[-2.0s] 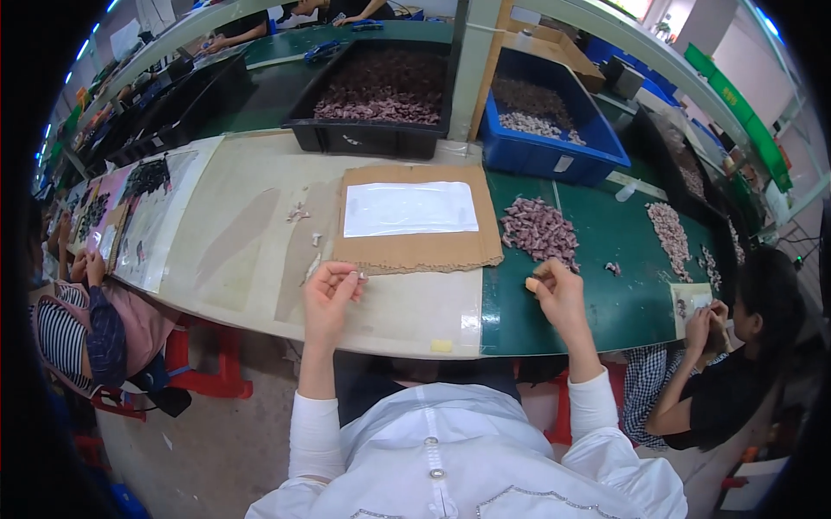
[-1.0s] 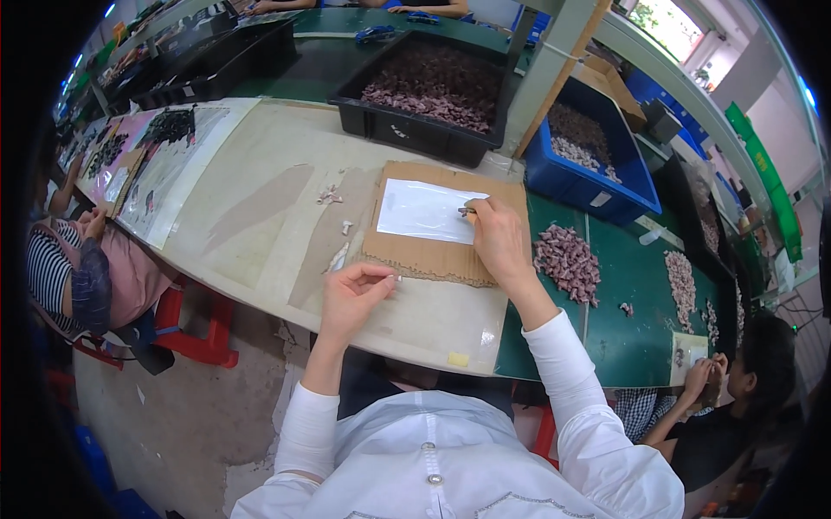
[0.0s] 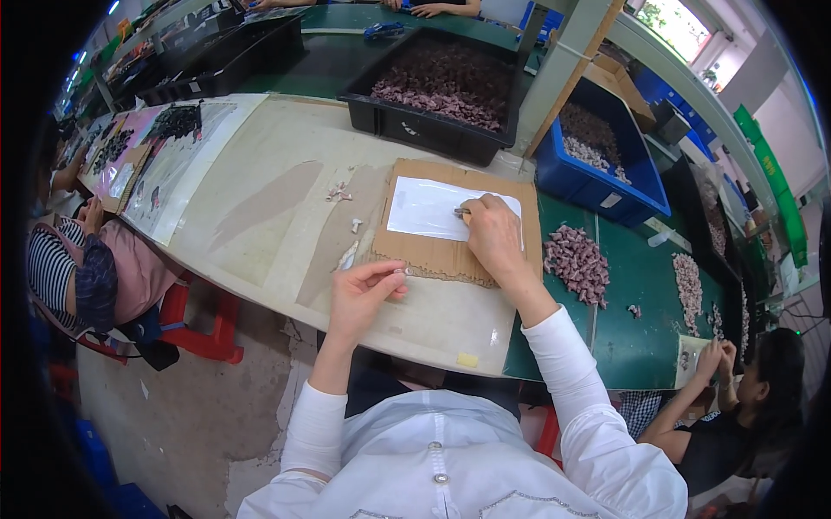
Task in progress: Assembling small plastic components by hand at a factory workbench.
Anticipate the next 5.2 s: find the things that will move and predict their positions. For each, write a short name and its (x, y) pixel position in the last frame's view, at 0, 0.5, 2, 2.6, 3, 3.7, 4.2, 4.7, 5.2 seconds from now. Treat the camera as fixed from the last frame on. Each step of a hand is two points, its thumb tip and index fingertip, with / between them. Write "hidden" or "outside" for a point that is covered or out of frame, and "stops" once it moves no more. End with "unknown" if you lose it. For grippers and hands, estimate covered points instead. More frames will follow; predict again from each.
small purple plastic part: (458, 211) (464, 226) (424, 279) (423, 286) (451, 292) (631, 295) hidden hidden hidden
small whitish plastic part: (408, 270) (419, 272) (413, 282) (413, 291) (438, 295) hidden hidden hidden hidden
small purple plastic part: hidden hidden hidden hidden hidden hidden hidden (535, 281) (489, 239)
small whitish plastic part: hidden hidden hidden hidden hidden hidden (353, 249) (433, 272) (434, 275)
left hand: (399, 277)/(402, 264) (410, 277)/(411, 266) (407, 284)/(415, 277) (405, 292)/(410, 293) (415, 289)/(425, 288) (340, 231)/(347, 220) (353, 255)/(352, 252) (430, 281)/(438, 272) (429, 281)/(438, 272)
right hand: (473, 217)/(471, 210) (473, 237)/(470, 227) (439, 286)/(440, 282) (433, 299)/(433, 298) (463, 302)/(469, 299) (637, 300)/(643, 296) (601, 319)/(601, 308) (538, 291)/(542, 275) (496, 244)/(500, 235)

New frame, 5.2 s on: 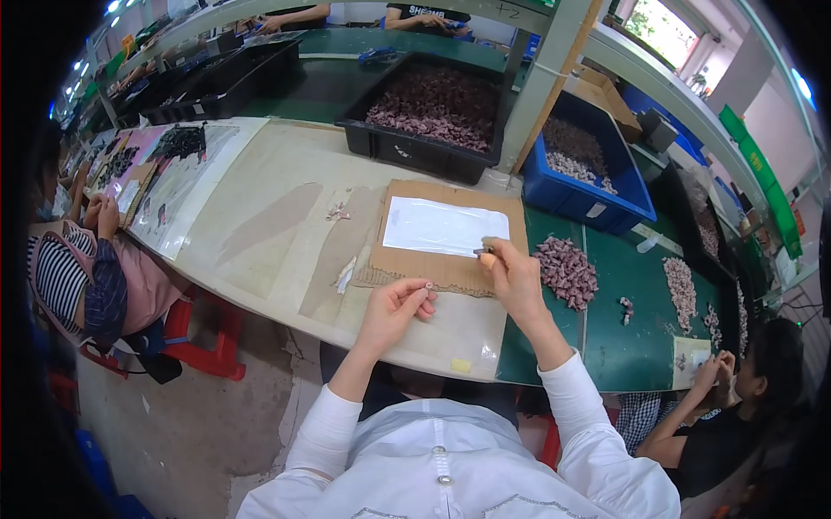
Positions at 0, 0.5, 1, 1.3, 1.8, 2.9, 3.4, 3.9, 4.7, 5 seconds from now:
small purple plastic part: (479, 252) (450, 229) (458, 236) (438, 285) (433, 285) (436, 293) (431, 299) (431, 298) (565, 293) (612, 294)
small whitish plastic part: (428, 287) (434, 289) (432, 287) (424, 290) (424, 291) (430, 299) (424, 301) (423, 301) (557, 294) hidden
left hand: (424, 293)/(432, 285) (428, 295)/(436, 288) (425, 293)/(432, 283) (425, 295)/(425, 287) (424, 297)/(424, 288) (425, 303)/(427, 293) (413, 299)/(422, 292) (414, 300)/(419, 303) (376, 250)/(383, 251) (340, 222)/(344, 208)
right hand: (486, 255)/(489, 248) (460, 232)/(460, 226) (466, 242)/(464, 236) (450, 281)/(448, 273) (444, 288)/(445, 278) (451, 301)/(458, 298) (444, 308)/(449, 303) (439, 310)/(448, 313) (572, 298)/(575, 293) (622, 290)/(625, 287)

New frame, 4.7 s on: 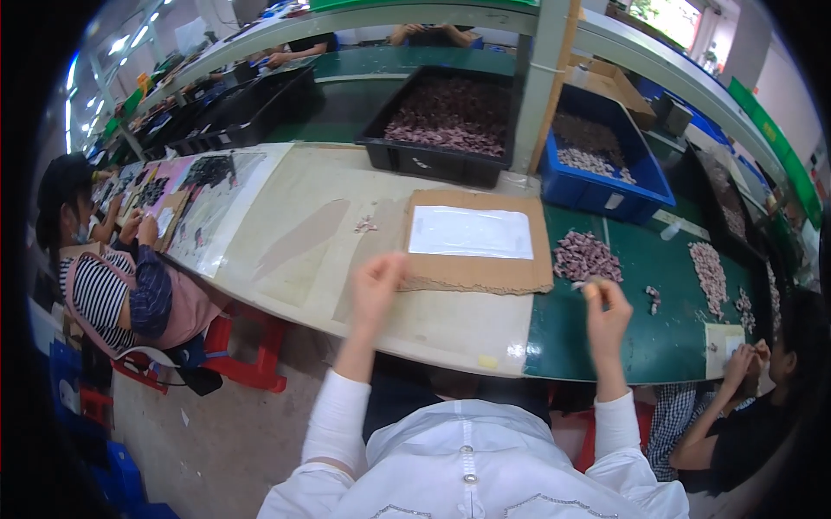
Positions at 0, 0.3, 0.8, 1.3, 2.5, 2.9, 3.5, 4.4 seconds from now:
small purple plastic part: (583, 284) (634, 282) hidden hidden hidden hidden hidden hidden
small purple plastic part: hidden hidden hidden (594, 301) (481, 301) (476, 299) (486, 261) (465, 233)
small whitish plastic part: hidden hidden (375, 245) (435, 289) (474, 302) (470, 300) (454, 292) (456, 293)
left hand: (396, 258)/(403, 258) (363, 236)/(366, 222) (370, 252)/(373, 243) (428, 295)/(432, 287) (470, 309)/(473, 300) (469, 311)/(472, 297) (452, 299)/(457, 285) (451, 300)/(458, 286)
right hand: (590, 288)/(593, 283) (643, 277)/(646, 273) (616, 293)/(621, 288) (591, 306)/(596, 304) (487, 304)/(486, 297) (475, 307)/(478, 296) (495, 267)/(497, 259) (478, 236)/(473, 231)

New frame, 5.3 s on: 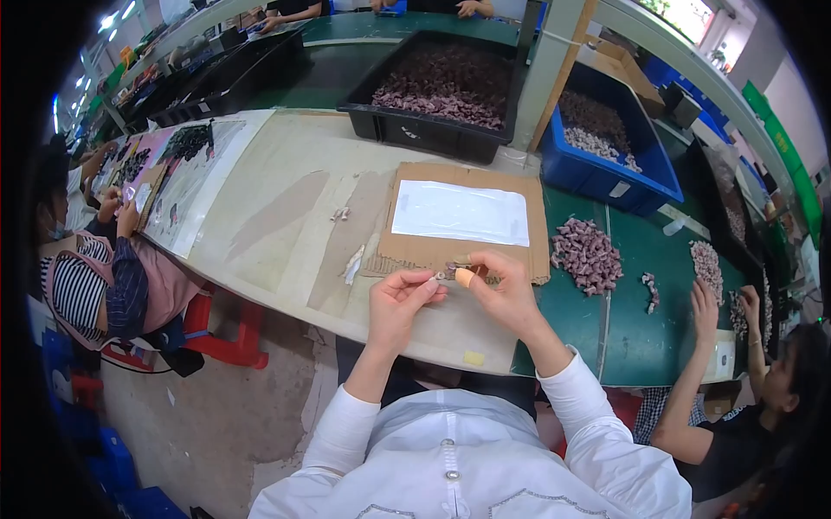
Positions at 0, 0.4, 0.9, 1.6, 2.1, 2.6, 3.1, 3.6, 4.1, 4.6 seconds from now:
small purple plastic part: (449, 272) (446, 273) (447, 274) (450, 284) (511, 278) (645, 280) hidden hidden hidden hidden
small whitish plastic part: (435, 279) (435, 279) (435, 279) (442, 286) (502, 277) (641, 277) hidden hidden hidden hidden
small whitish plastic part: hidden hidden hidden hidden hidden hidden (387, 256) (433, 277) stops
left hand: (431, 283)/(432, 275) (433, 286)/(432, 276) (431, 285)/(435, 272) (435, 286)/(446, 283) (431, 275)/(442, 275) (334, 224)/(342, 209) (392, 262)/(394, 252) (431, 285)/(434, 277) (425, 284)/(428, 278) (431, 277)/(433, 272)
right hand: (463, 276)/(462, 262) (461, 279)/(464, 268) (468, 284)/(470, 275) (469, 294)/(468, 292) (526, 284)/(530, 281) (649, 284)/(654, 280) (579, 296)/(586, 293) (583, 300)/(585, 291) (550, 295)/(562, 288) (568, 290)/(568, 288)

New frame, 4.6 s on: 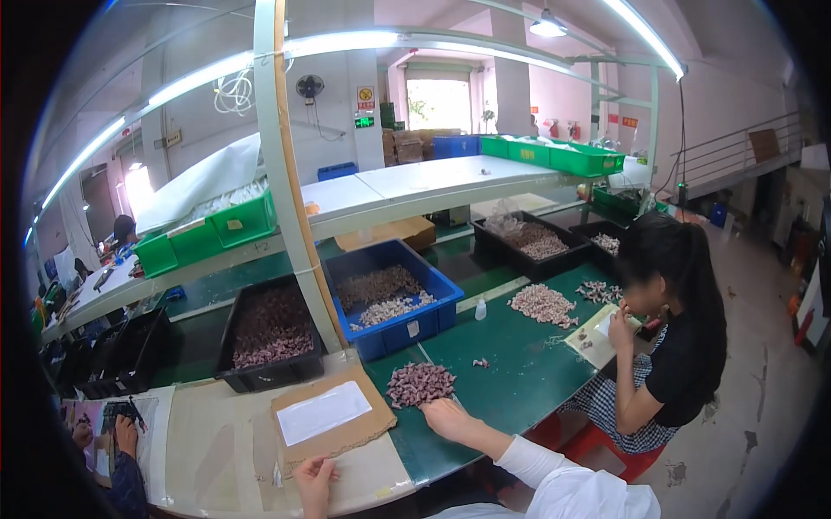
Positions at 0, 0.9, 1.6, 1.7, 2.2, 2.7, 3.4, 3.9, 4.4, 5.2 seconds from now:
small purple plastic part: hidden (424, 404) (427, 402) (428, 402) (422, 400) (422, 397) (432, 401) (333, 413) (317, 413) (321, 416)
small whitish plastic part: (330, 461) (304, 458) (254, 465) (262, 465) (305, 461) (316, 474) (289, 459) (293, 466) stops
left hand: (330, 461)/(330, 458) (300, 461)/(302, 454) (250, 470)/(251, 462) (258, 469)/(260, 462) (298, 464)/(303, 458) (310, 476)/(314, 471) (288, 462)/(290, 458) (293, 471)/(291, 464) stops
right hand: (431, 413)/(430, 412) (431, 407)/(423, 397) (435, 407)/(431, 401) (434, 408)/(431, 401) (425, 405)/(423, 400) (429, 402)/(425, 396) (436, 405)/(431, 397) (342, 412)/(337, 406) (327, 411)/(322, 406) (330, 416)/(324, 411)

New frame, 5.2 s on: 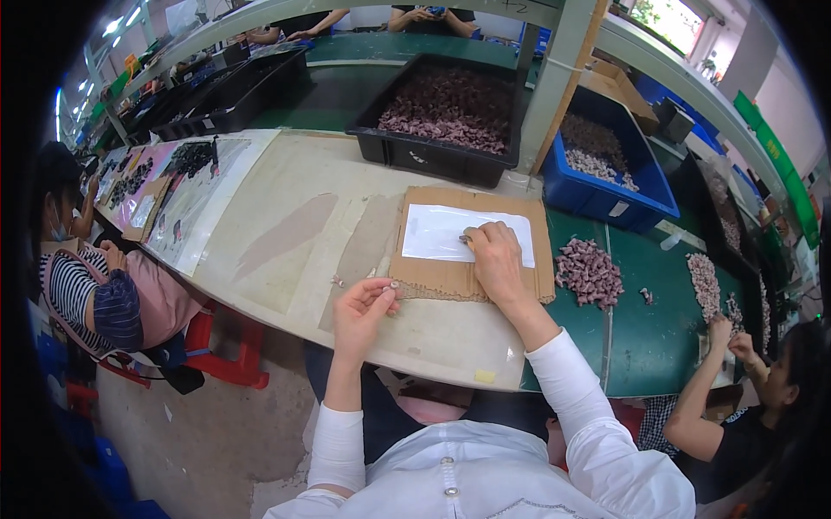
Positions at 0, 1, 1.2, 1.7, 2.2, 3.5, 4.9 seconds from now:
small purple plastic part: (464, 237) (437, 286) (434, 288) (433, 286) (430, 295) (646, 293) hidden
small whitish plastic part: (393, 285) (421, 291) (421, 292) (425, 291) (422, 299) (641, 291) hidden
small whitish plastic part: (336, 280) (336, 280) (336, 280) (336, 280) (336, 280) hidden (440, 310)
left hand: (391, 292)/(392, 282) (422, 298)/(420, 284) (421, 299)/(419, 285) (418, 296)/(420, 285) (413, 300)/(423, 294) (324, 276)/(326, 267) (438, 316)/(436, 305)
right hand: (475, 243)/(471, 234) (448, 289)/(446, 281) (446, 291)/(445, 283) (445, 295)/(450, 285) (449, 303)/(451, 298) (653, 293)/(654, 292) (584, 302)/(586, 294)

